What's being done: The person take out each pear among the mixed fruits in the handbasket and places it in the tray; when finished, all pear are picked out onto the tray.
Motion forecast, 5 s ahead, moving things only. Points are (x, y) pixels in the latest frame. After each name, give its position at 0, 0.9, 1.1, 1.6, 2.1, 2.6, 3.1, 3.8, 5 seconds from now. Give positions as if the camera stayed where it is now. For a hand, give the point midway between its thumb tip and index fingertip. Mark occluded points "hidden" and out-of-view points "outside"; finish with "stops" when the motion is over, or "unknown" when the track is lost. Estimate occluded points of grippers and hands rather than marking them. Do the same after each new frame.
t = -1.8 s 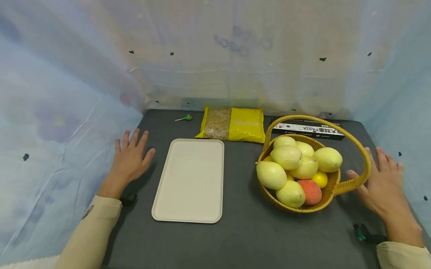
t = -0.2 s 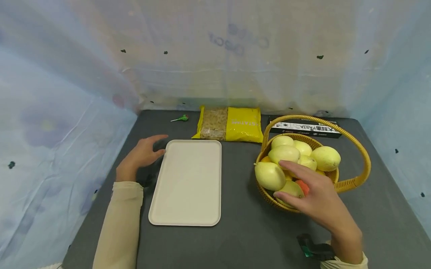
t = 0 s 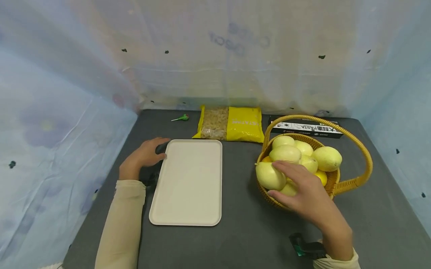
pale yellow-green pear: (271, 176) (268, 176) (269, 175) (249, 155) (211, 134) (187, 136) (180, 146) (177, 146) (177, 146)
right hand: (269, 180) (263, 175) (263, 174) (245, 154) (207, 135) (182, 136) (175, 145) (178, 146) (281, 173)

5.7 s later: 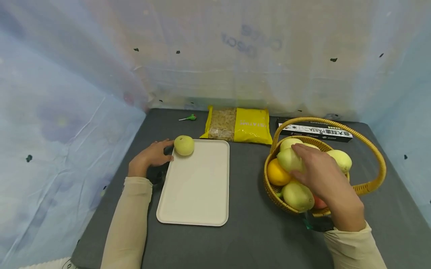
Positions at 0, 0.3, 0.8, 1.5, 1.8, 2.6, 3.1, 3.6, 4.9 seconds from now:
pale yellow-green pear: (292, 160) (291, 160) (294, 166) (262, 155) (237, 150) (206, 140) (204, 148) (203, 144) (204, 144)
right hand: (288, 162) (286, 161) (289, 165) (260, 157) (235, 151) (203, 139) (201, 146) (202, 142) (288, 194)

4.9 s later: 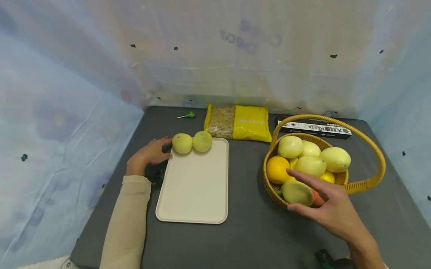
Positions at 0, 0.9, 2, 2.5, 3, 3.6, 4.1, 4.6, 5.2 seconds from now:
pale yellow-green pear: (297, 194) (291, 189) (290, 180) (256, 173) (216, 170) (188, 171) (182, 164) (180, 161) (180, 160)
right hand: (287, 191) (287, 187) (290, 177) (254, 171) (211, 168) (181, 169) (176, 162) (175, 159) (218, 176)

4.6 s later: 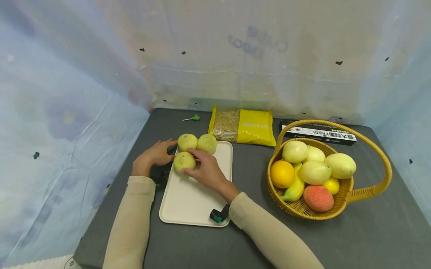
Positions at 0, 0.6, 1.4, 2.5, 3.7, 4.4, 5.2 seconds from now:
pale yellow-green pear: (315, 173) (315, 173) (315, 173) (309, 174) (295, 166) (233, 163) (208, 166)
right hand: (180, 161) (223, 179) (313, 166) (306, 170) (294, 166) (231, 164) (205, 165)

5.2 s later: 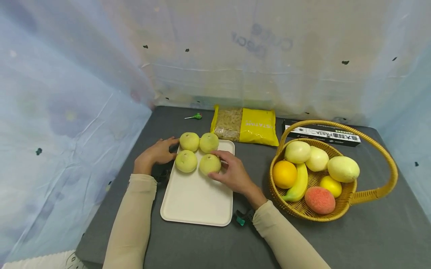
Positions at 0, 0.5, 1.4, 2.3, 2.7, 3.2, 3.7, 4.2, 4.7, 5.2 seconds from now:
pale yellow-green pear: (298, 152) (298, 152) (298, 152) (297, 153) (296, 153) (300, 156) (279, 174) (237, 186) (199, 191) (186, 187)
right hand: (206, 164) (204, 162) (263, 175) (293, 154) (290, 153) (296, 154) (278, 173) (233, 186) (193, 193) (179, 188)

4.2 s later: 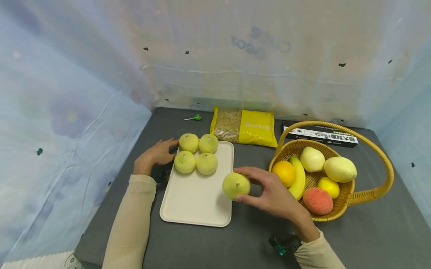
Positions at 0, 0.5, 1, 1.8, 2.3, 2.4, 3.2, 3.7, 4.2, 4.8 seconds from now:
pale yellow-green pear: (236, 186) (198, 191) (186, 187) (182, 183) stops
pale yellow-green pear: (340, 170) (340, 170) (340, 170) (340, 170) (340, 170) (340, 170) (340, 170) (335, 168) (323, 171) (318, 174)
right hand: (232, 186) (193, 193) (179, 188) (177, 184) (191, 184) (202, 185) (312, 155) (327, 165) (319, 168) (315, 173)

